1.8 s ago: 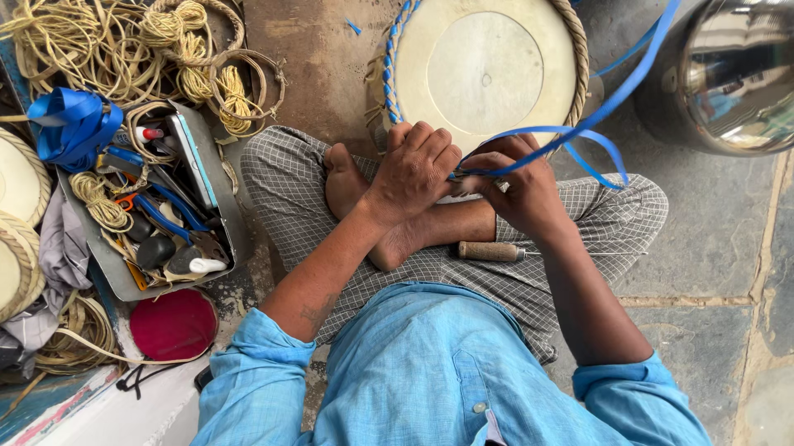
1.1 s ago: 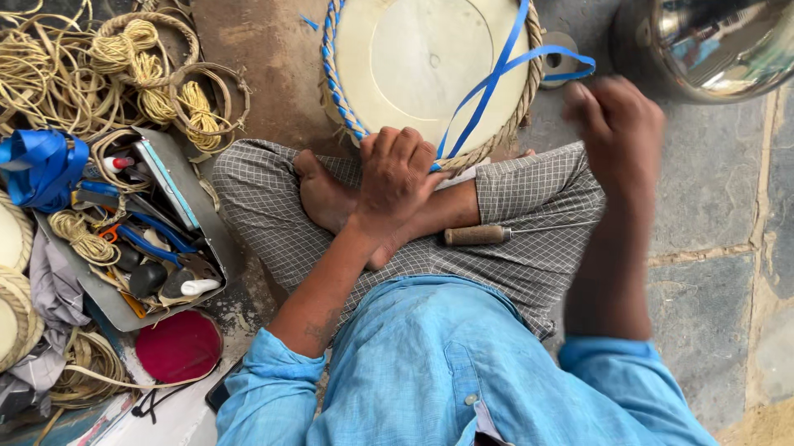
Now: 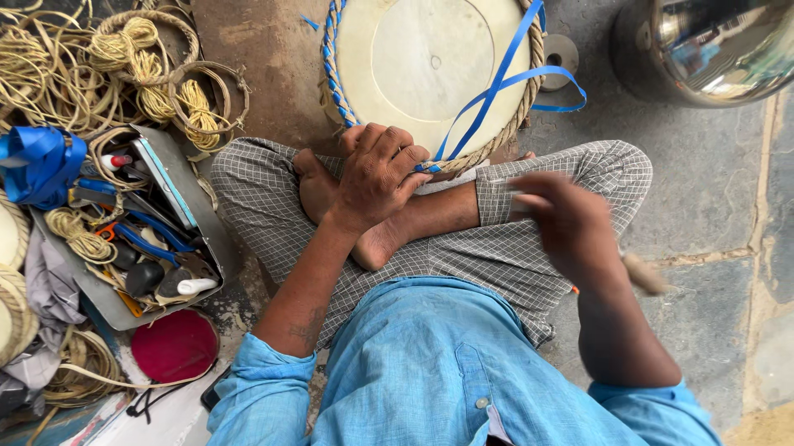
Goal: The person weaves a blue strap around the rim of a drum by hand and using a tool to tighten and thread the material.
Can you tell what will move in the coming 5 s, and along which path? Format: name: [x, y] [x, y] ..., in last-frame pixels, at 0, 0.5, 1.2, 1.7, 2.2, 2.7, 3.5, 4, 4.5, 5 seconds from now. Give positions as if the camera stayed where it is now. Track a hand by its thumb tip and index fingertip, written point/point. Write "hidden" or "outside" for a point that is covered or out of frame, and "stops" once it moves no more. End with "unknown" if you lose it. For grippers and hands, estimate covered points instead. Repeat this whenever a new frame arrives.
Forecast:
drum with braided rim: [433, 62] [417, 52] [404, 44] [426, 53] [452, 60] [461, 72] stops
long blue strap: [495, 87] [495, 87] [495, 87] [495, 87] [495, 87] [561, 53] [658, 127] [488, 130] [564, 197] [387, 187]
wooden-handled awl: [633, 269] [626, 198] [560, 229] [542, 240] [510, 306] [500, 308] stops
left hand: [430, 178]/[426, 157] [428, 177]/[426, 154] [429, 172]/[421, 158] [436, 176]/[428, 163] [443, 182]/[435, 165] [498, 49]/[495, 43] [508, 97]/[499, 76] [508, 185]/[514, 164] [496, 196]/[532, 162] [465, 217]/[461, 210]
right hand: [544, 194]/[530, 178] [470, 172]/[455, 159] [467, 179]/[456, 168] [515, 271]/[519, 214] [476, 284]/[461, 248] [480, 277]/[482, 233] [726, 237]/[718, 236] [562, 193]/[556, 178] unknown

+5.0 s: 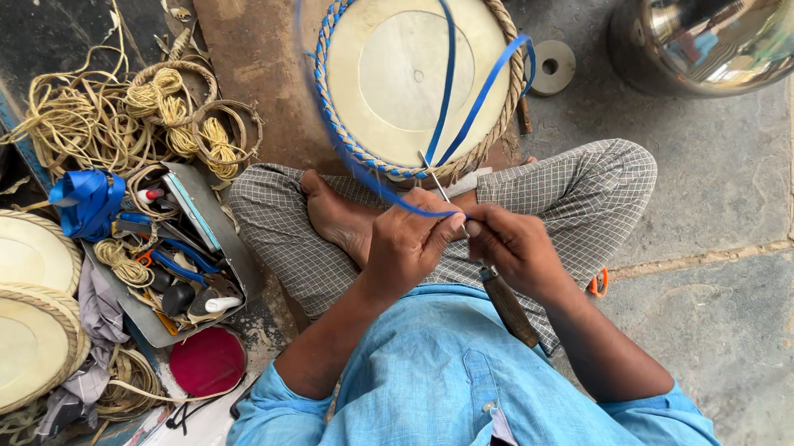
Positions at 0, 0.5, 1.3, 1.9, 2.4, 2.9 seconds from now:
drum with braided rim: [418, 77] [418, 77] [429, 77] [435, 76] [458, 81] [456, 81]
long blue strap: [385, 192] [366, 112] [387, 83] [411, 93] [453, 104] [474, 103]
wooden-handled awl: [500, 295] [500, 295] [505, 294] [550, 255] [578, 287] [475, 247]
left hand: [458, 213]/[455, 207] [408, 141]/[392, 153] [421, 137]/[408, 141] [441, 162]/[427, 158] [456, 175]/[444, 168] [455, 169]/[446, 166]
right hand: [476, 224]/[464, 219] [485, 239]/[487, 200] [476, 273]/[471, 241] [537, 268]/[530, 227] [594, 315]/[567, 277] [460, 209]/[458, 212]

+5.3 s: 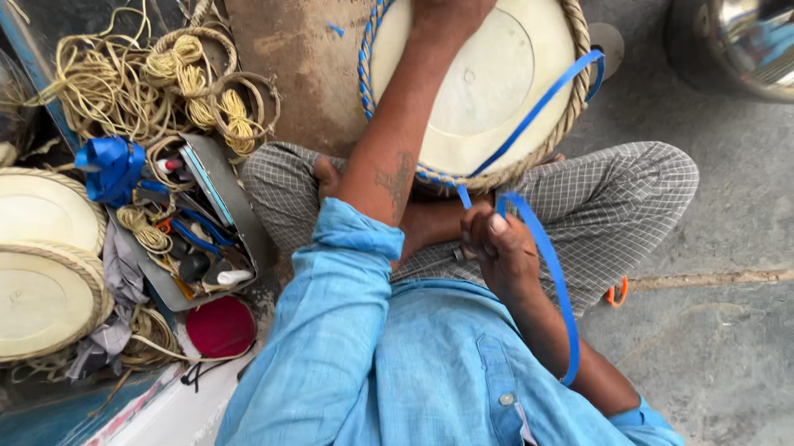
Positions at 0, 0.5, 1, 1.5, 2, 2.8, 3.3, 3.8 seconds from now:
drum with braided rim: hidden hidden [459, 48] [459, 44] [461, 41] [456, 31] [438, 17] [440, 8]
long blue strap: [527, 217] [470, 196] stops
wooden-handled awl: [464, 253] [475, 238] [577, 257] [597, 186] [577, 142] [520, 212] [525, 233] [518, 257]
right hand: [500, 221]/[493, 250] [468, 244]/[469, 222] [501, 246]/[495, 236] [517, 182]/[497, 154] [498, 151]/[458, 135] [488, 160]/[472, 129] [476, 133]/[482, 114] [501, 246]/[508, 212]

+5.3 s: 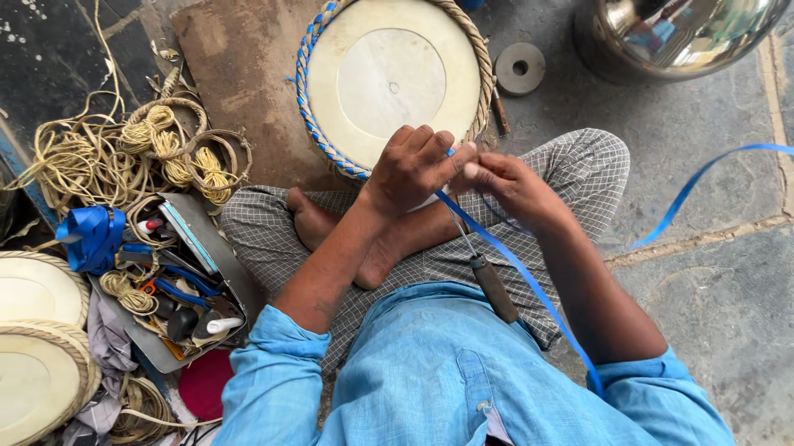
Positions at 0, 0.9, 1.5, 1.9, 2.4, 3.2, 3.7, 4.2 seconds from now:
drum with braided rim: [393, 88] [393, 88] [393, 88] [393, 88] [393, 88] [422, 92] [419, 86] [410, 86]
long blue strap: [465, 213] [426, 146] [406, 149] [465, 184] [425, 178] [483, 174] [510, 223] [473, 183]
wooden-handled awl: [489, 280] [489, 280] [489, 280] [489, 280] [489, 280] [532, 265] [533, 294] hidden
left hand: [457, 162]/[471, 146] [416, 127]/[414, 124] [432, 159]/[433, 165] [448, 178]/[436, 176] [413, 149]/[396, 161] [450, 180]/[435, 175] [437, 170]/[426, 166] [434, 175]/[422, 173]
right hand: [475, 172]/[468, 172] [474, 202]/[466, 197] [471, 204]/[469, 202] [470, 197]/[458, 191] [518, 238]/[510, 232] [516, 274]/[513, 256] [540, 318]/[527, 295] [443, 190]/[433, 199]

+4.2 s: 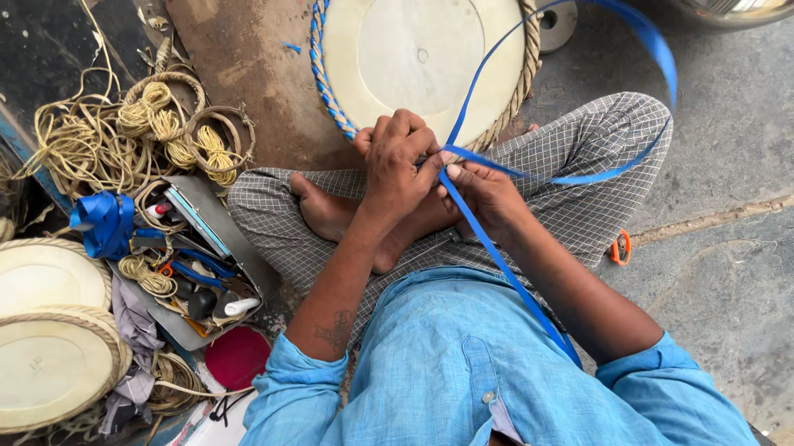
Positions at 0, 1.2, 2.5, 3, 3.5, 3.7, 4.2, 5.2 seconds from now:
drum with braided rim: [422, 56] [439, 70] hidden hidden [434, 82] [390, 77] stops
long blue strap: [490, 164] [437, 199] [478, 237] [483, 255] [487, 245] [480, 239] [483, 237] [518, 232]
left hand: [448, 155]/[434, 154] [443, 172]/[431, 164] unknown
right hand: [457, 170]/[446, 179] [449, 198]/[450, 207] [487, 254]/[492, 256] [477, 211]/[469, 221] [484, 211]/[475, 221] [460, 206]/[454, 217] [462, 198]/[459, 208] [454, 228]/[451, 230]

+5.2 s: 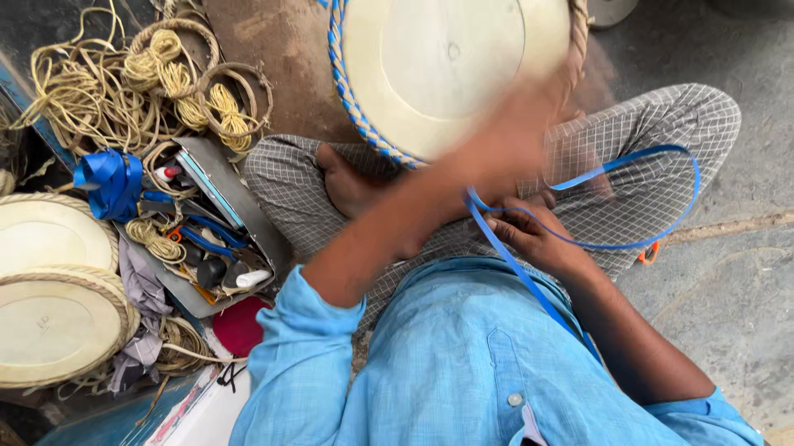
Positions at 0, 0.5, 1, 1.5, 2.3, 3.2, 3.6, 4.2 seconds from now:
drum with braided rim: [455, 56] [455, 56] [454, 49] [459, 33] [461, 8] [444, 12] [440, 9] [446, 13]
long blue strap: [558, 235] [486, 203] [538, 195] [473, 186] outside outside outside outside
wooden-handled awl: hidden hidden hidden hidden [602, 183] [571, 186] [577, 183] [509, 151]
left hand: [565, 230]/[604, 197] [462, 176]/[449, 103] [464, 171]/[463, 158] [465, 142]/[459, 130] outside [500, 29]/outside [496, 28]/outside outside
right hand: [488, 225]/[481, 225] [497, 210]/[491, 216] [495, 194]/[486, 208] [505, 233]/[497, 214] [589, 211]/[612, 152] [569, 197]/[560, 146] [584, 180]/[553, 143] [505, 160]/[504, 113]

